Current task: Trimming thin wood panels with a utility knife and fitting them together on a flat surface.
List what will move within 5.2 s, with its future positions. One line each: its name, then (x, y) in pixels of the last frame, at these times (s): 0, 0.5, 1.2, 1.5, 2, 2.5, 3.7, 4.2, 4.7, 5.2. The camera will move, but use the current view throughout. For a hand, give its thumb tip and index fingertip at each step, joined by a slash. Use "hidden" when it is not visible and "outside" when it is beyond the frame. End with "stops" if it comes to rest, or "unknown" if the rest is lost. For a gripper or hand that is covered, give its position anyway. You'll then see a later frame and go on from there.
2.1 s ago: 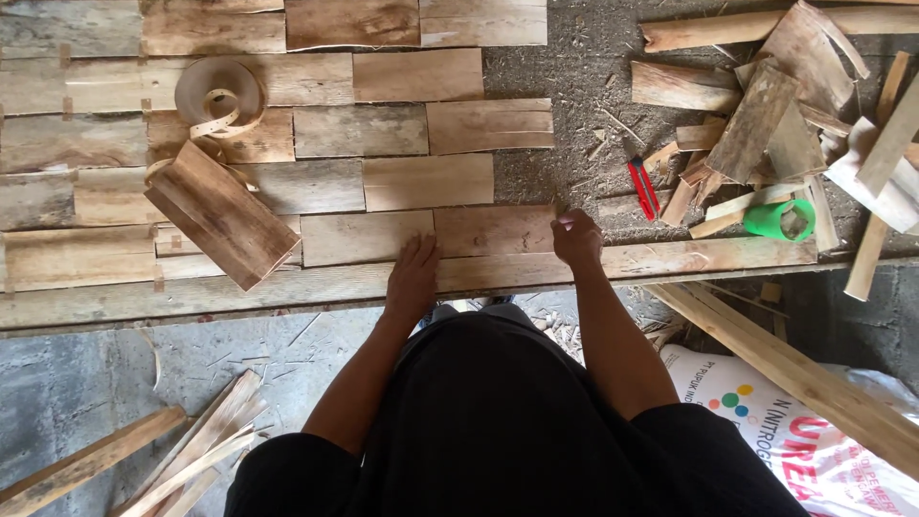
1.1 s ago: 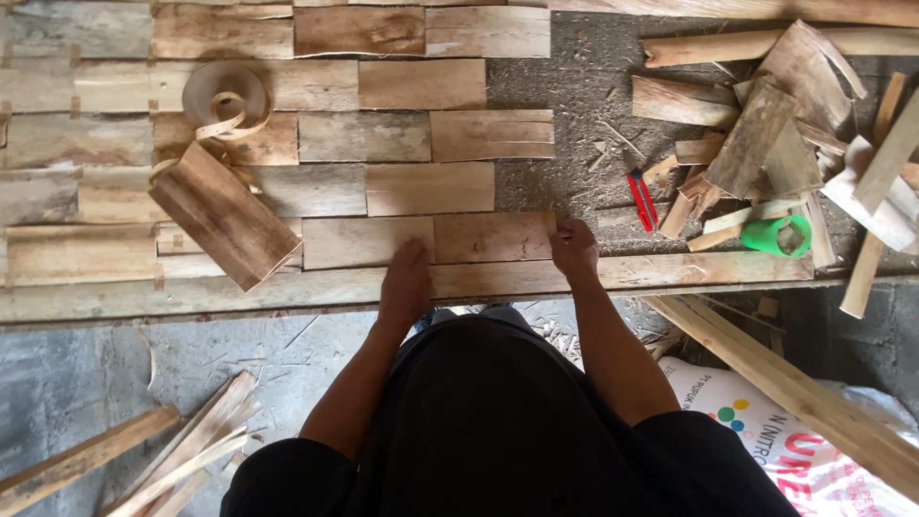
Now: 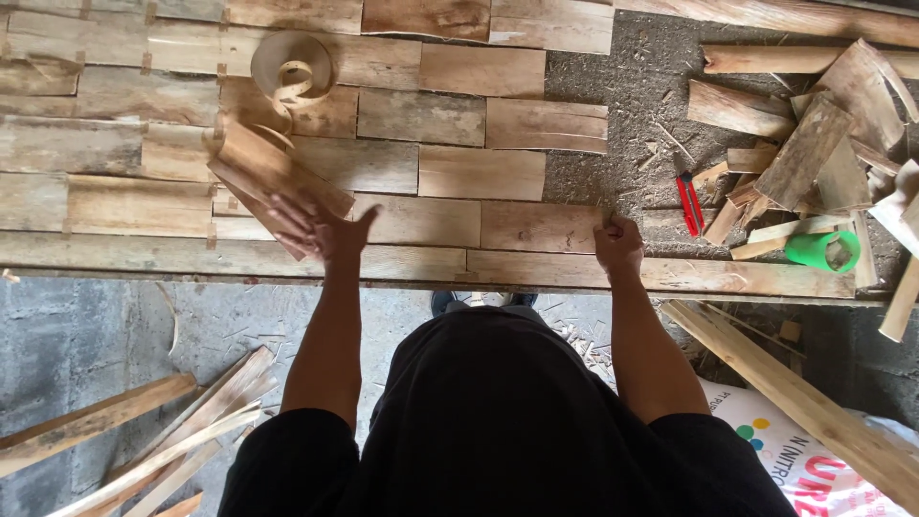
light tan wood panel: (280, 180) (285, 179) (243, 178) (229, 203) (171, 236) (218, 239) (623, 168) (636, 190) (669, 181) (660, 176)
red utility knife: (688, 200) (688, 200) (688, 200) (688, 200) (688, 200) (689, 197) (741, 196) (852, 188) (843, 209) (718, 182)
reddish-brown wood panel: (266, 218) (260, 212) (276, 203) stops
narrow gray-brown wood strip: (675, 218) (675, 218) (675, 218) (675, 218) (675, 218) (675, 218) (731, 173) (878, 160) (851, 181) (825, 190)
left hand: (374, 204)/(289, 190) (359, 215)/(295, 194) (329, 208)/(292, 178) (269, 221)/(248, 222) (247, 274)/(217, 276) (287, 283)/(286, 280) (592, 232)/(586, 222) (610, 243)/(600, 235) (636, 235)/(627, 233) (638, 250)/(644, 186)
right hand: (596, 227)/(613, 220) (597, 231)/(614, 223) (597, 231)/(615, 221) (599, 230)/(616, 221) (622, 224)/(631, 218) (674, 208)/(694, 188) (732, 194)/(739, 183) (903, 161)/(880, 150) (906, 198)/(873, 191) (711, 178)/(715, 176)

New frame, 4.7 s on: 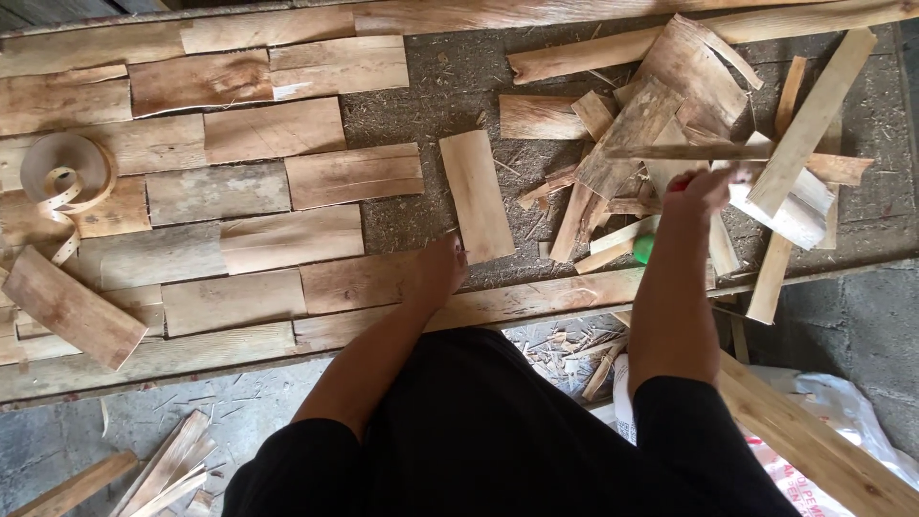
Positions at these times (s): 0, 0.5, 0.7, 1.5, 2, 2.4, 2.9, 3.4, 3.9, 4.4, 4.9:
red utility knife: (685, 181) (537, 183) (485, 181) (460, 157) (458, 152) (464, 175) (473, 219) (476, 196) (462, 160) (461, 161) (460, 151)
narrow gray-brown wood strip: (686, 151) (654, 167) stops
left hand: (463, 253)/(457, 251) (469, 268)/(461, 201) stops
right hand: (740, 162)/(711, 157) (527, 180)/(535, 176) (486, 191)/(491, 168) (462, 169)/(460, 143) (461, 170)/(456, 143) (470, 191)/(461, 170) (475, 225)/(468, 210) (475, 199)/(473, 188) (462, 172)/(465, 145) (464, 171)/(463, 146) (469, 167)/(458, 145)

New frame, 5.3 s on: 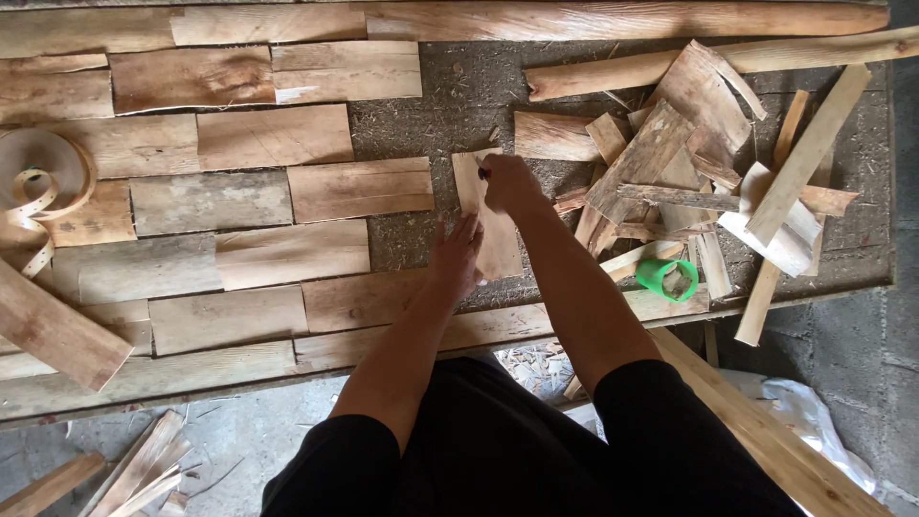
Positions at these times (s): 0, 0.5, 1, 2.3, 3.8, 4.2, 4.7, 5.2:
light tan wood panel: (487, 214) (485, 216) (486, 215) (479, 189) stops
red utility knife: (485, 172) (491, 219) (498, 247) (503, 208) (514, 285) (508, 219) (505, 211) (506, 181)
left hand: (478, 278)/(480, 224) (479, 278)/(481, 224) (480, 278)/(482, 224) (468, 239)/(474, 194) (469, 251)/(474, 201) stops
right hand: (497, 196)/(485, 174) (498, 229)/(492, 218) (504, 261)/(499, 240) (508, 219)/(503, 196) (523, 301)/(515, 276) (510, 229)/(507, 211) (510, 220)/(507, 200) (510, 190)/(507, 170)

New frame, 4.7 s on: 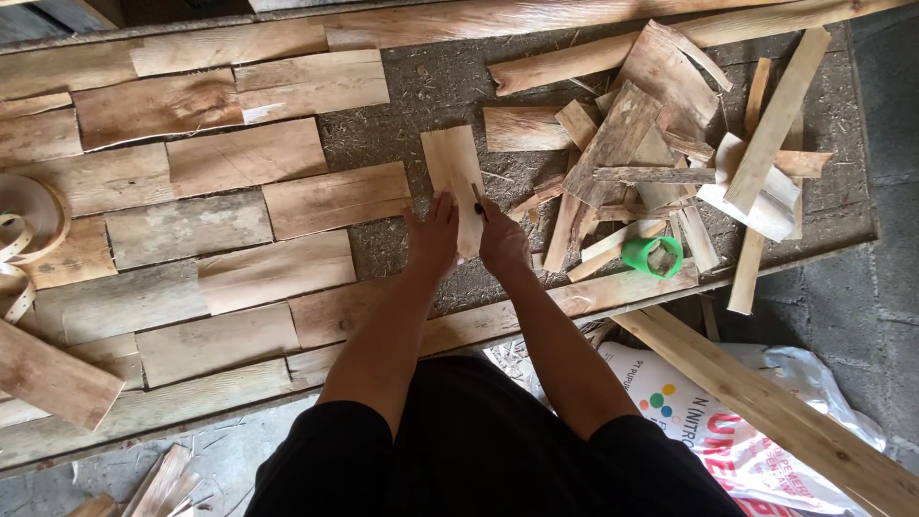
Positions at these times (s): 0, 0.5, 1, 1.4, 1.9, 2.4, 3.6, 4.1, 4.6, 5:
red utility knife: (481, 210) (478, 180) (477, 181) (477, 172) (480, 213) (490, 246) (459, 190) (456, 190) (457, 188) (454, 181)
right hand: (486, 219)/(482, 199) (484, 188)/(478, 169) (482, 191)/(477, 171) (487, 189)/(475, 170) (492, 226)/(478, 211) (496, 259)/(485, 241) (462, 203)/(457, 175) stops

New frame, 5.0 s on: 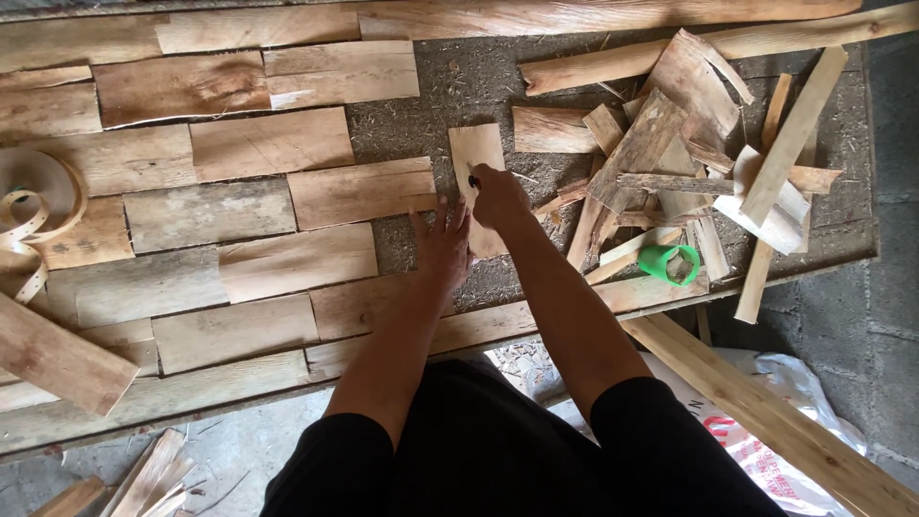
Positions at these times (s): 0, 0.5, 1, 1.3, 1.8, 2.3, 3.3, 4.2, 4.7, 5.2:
light tan wood panel: (482, 191) (480, 190) (484, 187) (483, 188) (486, 188) (484, 188) (487, 187) (487, 135) (433, 113) (425, 114)
red utility knife: (475, 181) (479, 221) (488, 256) (492, 274) (520, 286) (567, 231) (569, 253) stops
left hand: (474, 259)/(468, 211) (473, 255)/(467, 212) (468, 258)/(465, 211) (466, 253)/(465, 212) (469, 252)/(467, 208) (489, 244)/(493, 206) (477, 258)/(468, 218) (393, 214)/(354, 177) (382, 198)/(354, 154) (383, 194)/(357, 150)
right hand: (485, 202)/(476, 176) (486, 229)/(478, 211) (495, 270)/(485, 246) (504, 293)/(490, 267) (519, 304)/(519, 280) (566, 251)/(583, 219) (505, 242)/(521, 236) (562, 126)/(564, 115) (501, 87)/(500, 79) (488, 84)/(489, 78)

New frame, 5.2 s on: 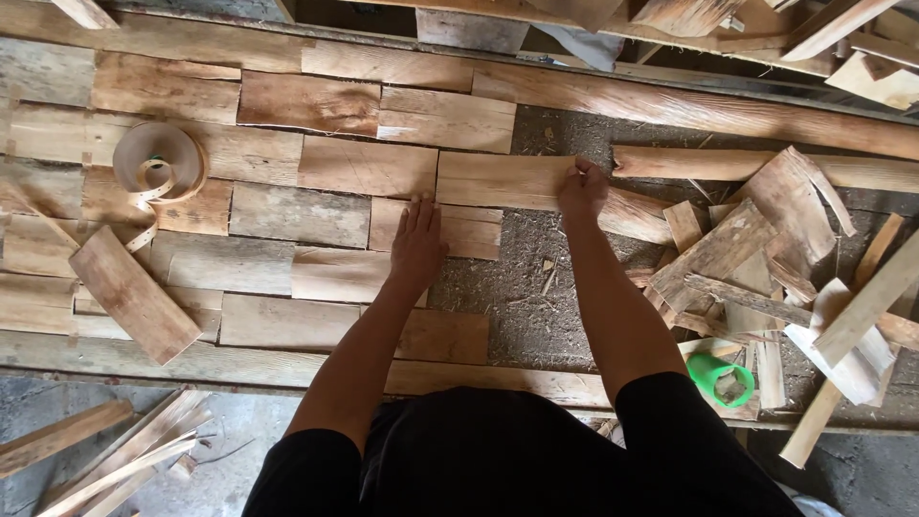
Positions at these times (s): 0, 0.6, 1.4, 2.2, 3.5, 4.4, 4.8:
light tan wood panel: (505, 181) (499, 185) (498, 186) (499, 184) (526, 207) stops
dark weathered wood panel: (711, 256) (711, 256) (711, 256) (711, 256) (711, 256) (738, 263) (793, 248)
left hand: (446, 245)/(435, 201) (450, 241)/(438, 202) (455, 252)/(437, 204) (456, 255)/(439, 201) (450, 390)/(429, 349) (448, 380)/(427, 348) (450, 382)/(427, 350)
right hand: (573, 167)/(575, 161) (563, 185)/(571, 166) (555, 194)/(565, 176) (548, 201)/(565, 173) (657, 336)/(686, 321) (670, 301)/(736, 293) (746, 288)/(746, 300)

